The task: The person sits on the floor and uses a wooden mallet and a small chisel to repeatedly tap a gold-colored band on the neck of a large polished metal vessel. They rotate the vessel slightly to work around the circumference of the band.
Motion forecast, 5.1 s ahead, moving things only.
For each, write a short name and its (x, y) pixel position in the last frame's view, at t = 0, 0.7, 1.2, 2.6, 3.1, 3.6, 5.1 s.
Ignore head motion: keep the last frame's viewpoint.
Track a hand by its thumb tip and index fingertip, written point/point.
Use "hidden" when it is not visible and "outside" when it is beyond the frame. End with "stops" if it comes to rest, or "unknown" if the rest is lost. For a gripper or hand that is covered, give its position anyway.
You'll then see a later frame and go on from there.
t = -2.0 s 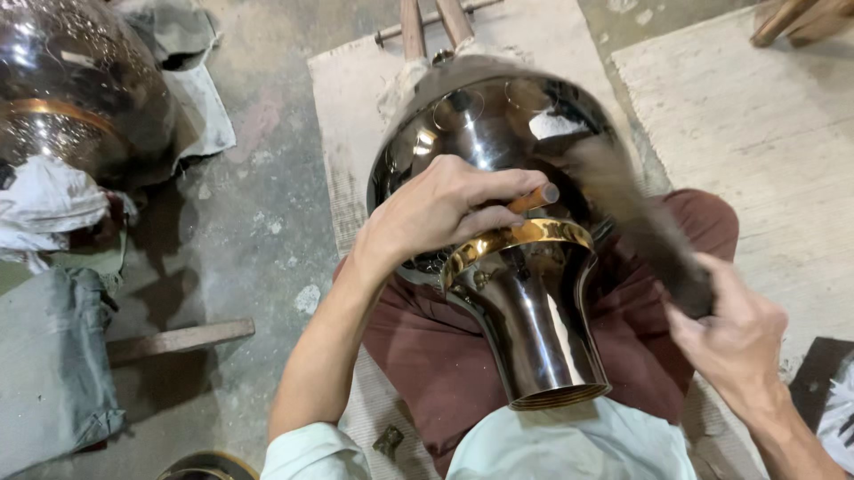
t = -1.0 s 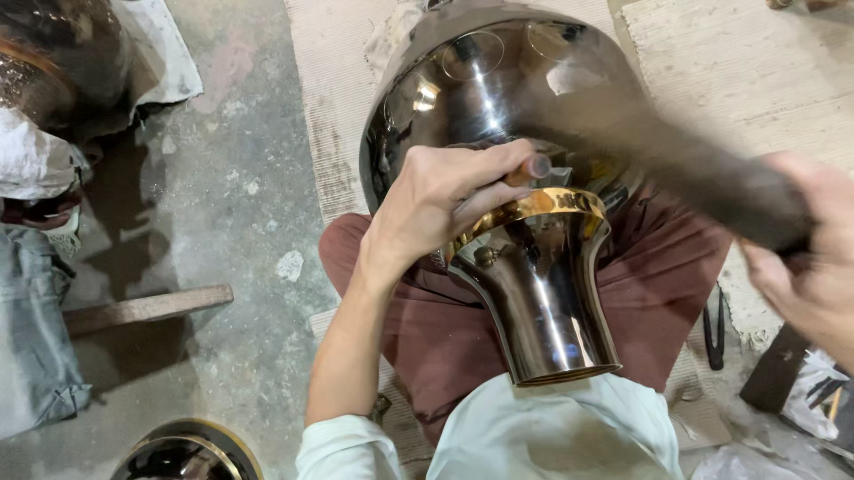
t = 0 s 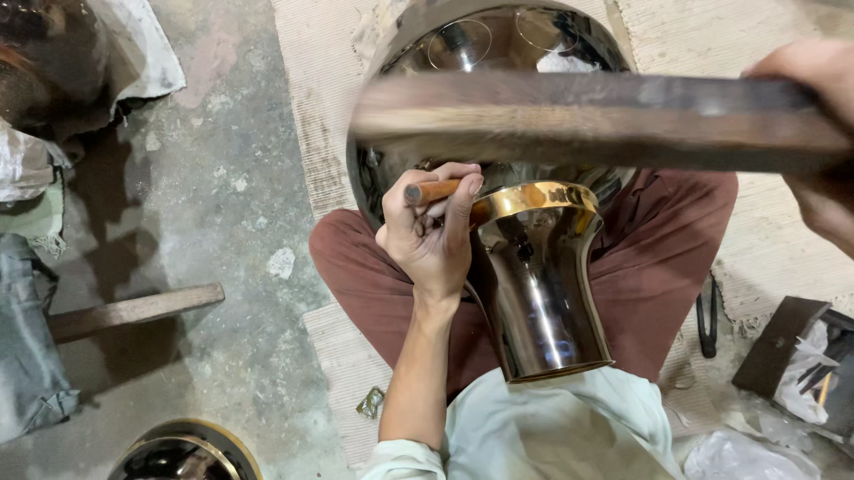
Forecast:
flat wooden mallet: (600, 123) (559, 153) (583, 145) (626, 194) (640, 211) (672, 180) (513, 162)
small orange chisel: (435, 192) hidden hidden (548, 170) (537, 190) (514, 171) hidden
left hand: (470, 179)/(437, 173) (479, 184)/(460, 174) (501, 185)/(503, 169) (527, 191)/(575, 138) (516, 202)/(581, 177) (509, 185)/(532, 135) (469, 190)/(459, 183)
right hand: (751, 140)/(747, 91) (720, 144)/(680, 77) (735, 178)/(696, 130) (665, 265)/(681, 228) (683, 239)/(708, 221) (724, 228)/(743, 191) (694, 153)/(678, 104)

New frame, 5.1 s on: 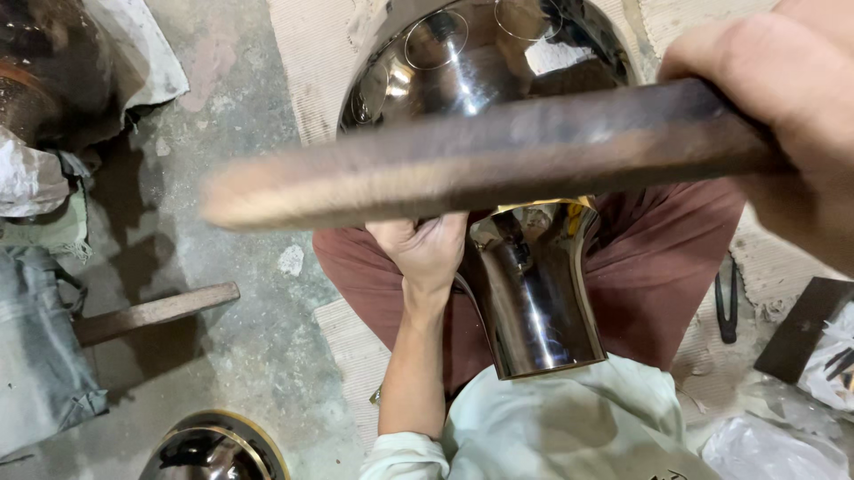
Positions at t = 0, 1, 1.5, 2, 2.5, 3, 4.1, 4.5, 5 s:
flat wooden mallet: (507, 153) (626, 157) (680, 165) (747, 186) (739, 183) (637, 161) (510, 144) (562, 134) (697, 125)
small orange chisel: hidden (536, 171) (545, 153) (563, 171) (550, 164) hidden hidden hidden (554, 164)
left hand: (467, 182)/(455, 176) (519, 187)/(534, 162) (528, 176)/(559, 132) (511, 172)/(592, 146) (515, 171)/(557, 144) (511, 169)/(514, 153) (474, 178)/(460, 168) (490, 177)/(486, 166) (515, 178)/(549, 146)
right hand: (699, 135)/(677, 84) (701, 211)/(722, 176) (668, 238)/(700, 203) (658, 235)/(686, 225) (702, 228)/(746, 197) (734, 199)/(728, 146) (711, 131)/(668, 70) (705, 174)/(692, 104) (700, 204)/(736, 161)

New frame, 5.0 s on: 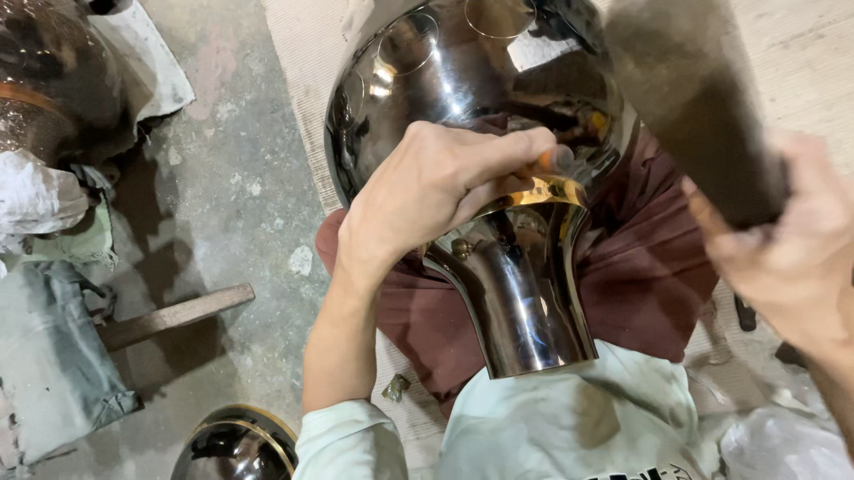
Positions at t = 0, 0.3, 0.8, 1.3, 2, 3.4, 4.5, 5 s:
flat wooden mallet: (701, 107) (630, 192) (633, 192) (685, 216) (774, 153) (532, 136) (738, 111) (627, 176)
small orange chisel: (544, 159) (555, 160) (571, 161) (583, 179) (565, 153) hidden (558, 150) (562, 187)
left hand: (507, 174)/(538, 141) (504, 176)/(526, 166) (526, 157)/(606, 138) (532, 168)/(595, 165) (530, 160)/(571, 116) (482, 173)/(463, 160) (519, 170)/(551, 132) (533, 185)/(557, 173)
right hand: (706, 190)/(741, 144) (685, 226)/(709, 200) (651, 249)/(672, 226) (662, 239)/(698, 234) (724, 223)/(764, 208) (704, 98)/(683, 54) (713, 198)/(729, 140) (671, 219)/(698, 191)

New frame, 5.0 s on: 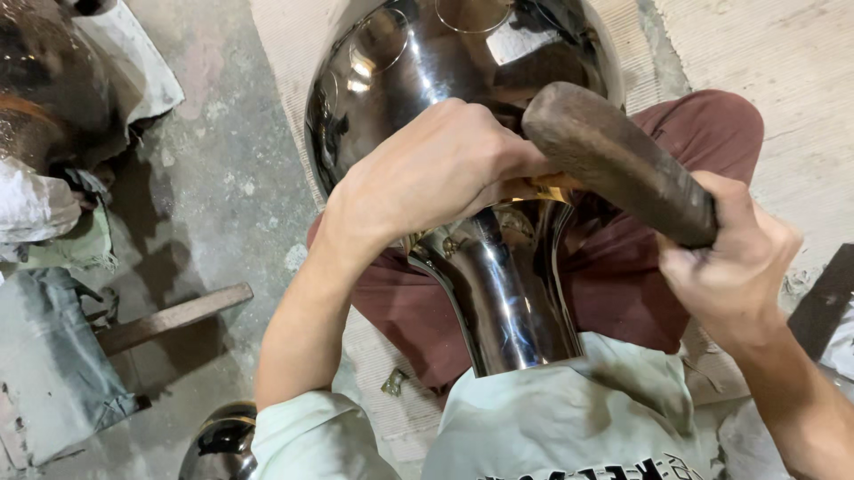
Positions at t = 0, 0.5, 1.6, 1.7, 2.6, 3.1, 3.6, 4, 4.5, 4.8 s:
flat wooden mallet: (622, 165) (633, 164) (687, 153) (683, 146) (632, 105) (541, 128) (572, 132) (651, 128) (638, 180) (657, 205)
small orange chisel: (552, 180) (579, 164) (571, 156) (563, 146) (448, 157) (483, 153) (520, 149) (552, 146) (564, 173) (573, 159)
left hand: (523, 179)/(546, 166) (546, 154)/(603, 142) (539, 162)/(584, 133) (527, 157)/(577, 114) (488, 157)/(457, 138) (476, 168)/(461, 159) (504, 171)/(494, 165) (519, 172)/(540, 136) (522, 172)/(570, 153) (545, 158)/(590, 142)
right hand: (668, 209)/(695, 180) (640, 236)/(663, 206) (705, 213)/(745, 180) (723, 216)/(759, 174) (738, 161)/(723, 117) (734, 141)/(725, 81) (738, 183)/(707, 107) (693, 228)/(720, 146) (660, 233)/(694, 214) (640, 242)/(673, 231)

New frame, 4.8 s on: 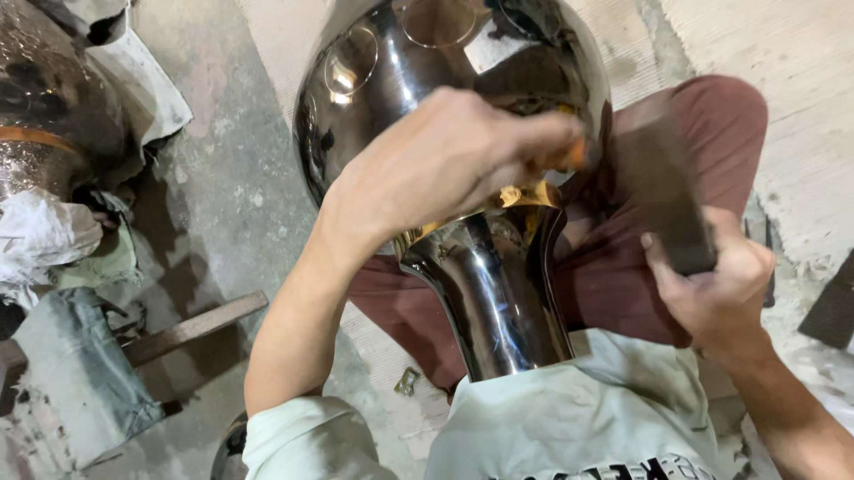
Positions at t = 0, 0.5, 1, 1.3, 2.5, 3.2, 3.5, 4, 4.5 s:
flat wooden mallet: (664, 193) (690, 204) (762, 203) (665, 192) (651, 118) (592, 158) (586, 131) (731, 103) (642, 154)
small orange chisel: (563, 157) (570, 161) (580, 178) (567, 166) (447, 159) (488, 154) (507, 151) (541, 147) (572, 165)
left hand: (535, 158)/(579, 140) (523, 143)/(604, 119) (556, 159)/(599, 150) (536, 154)/(584, 138) (482, 158)/(450, 146) (472, 178)/(460, 166) (483, 173)/(479, 155) (526, 175)/(530, 143) (528, 173)/(560, 155)
right hand: (649, 233)/(683, 220) (636, 248)/(663, 237) (663, 233)/(689, 232) (684, 238)/(704, 214) (761, 171)/(739, 121) (750, 149)/(711, 83) (752, 155)/(722, 82) (704, 197)/(723, 141) (646, 217)/(676, 193)

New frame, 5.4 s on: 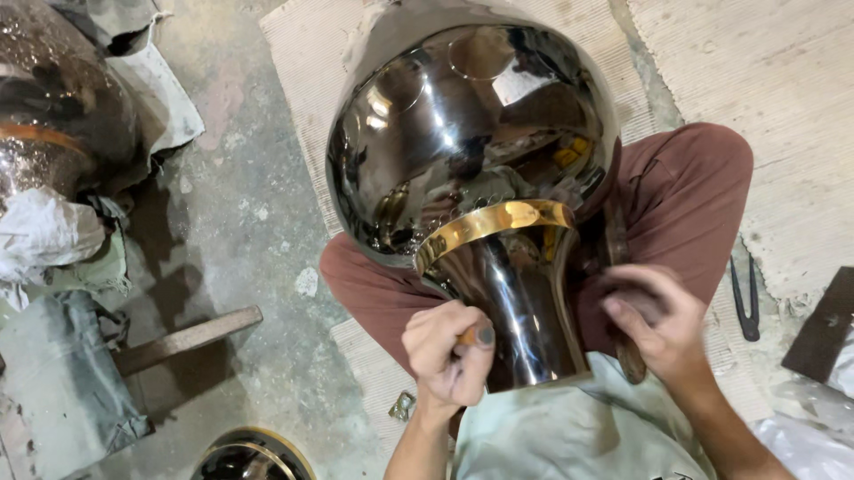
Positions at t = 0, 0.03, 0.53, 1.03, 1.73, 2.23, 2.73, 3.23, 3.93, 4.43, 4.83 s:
flat wooden mallet: (619, 273) (619, 273) (619, 273) (619, 273) (658, 282) (735, 161) (633, 179) (660, 171) (651, 126) (629, 125) (621, 89)
small orange chisel: (472, 337) (476, 342) (557, 354) (514, 398) (385, 171) (480, 170) (502, 181) (523, 195) (496, 183) (468, 185) (425, 216)
left hand: (486, 326)/(483, 320) (492, 328)/(488, 323) (556, 367)/(563, 341) (531, 398)/(516, 382) (412, 183)/(409, 164) (490, 195)/(488, 143) (494, 208)/(507, 160) (514, 221)/(537, 182) (500, 197)/(493, 161) (482, 194)/(458, 175) (460, 199)/(422, 196)
right hand: (610, 304)/(605, 269) (608, 308)/(589, 274) (607, 309)/(530, 322) (604, 354)/(567, 356) (642, 283)/(671, 240) (666, 278)/(681, 276) (700, 248)/(721, 211) (726, 221)/(755, 197) (780, 182)/(777, 123) (771, 149)/(763, 92) (742, 103)/(730, 49)

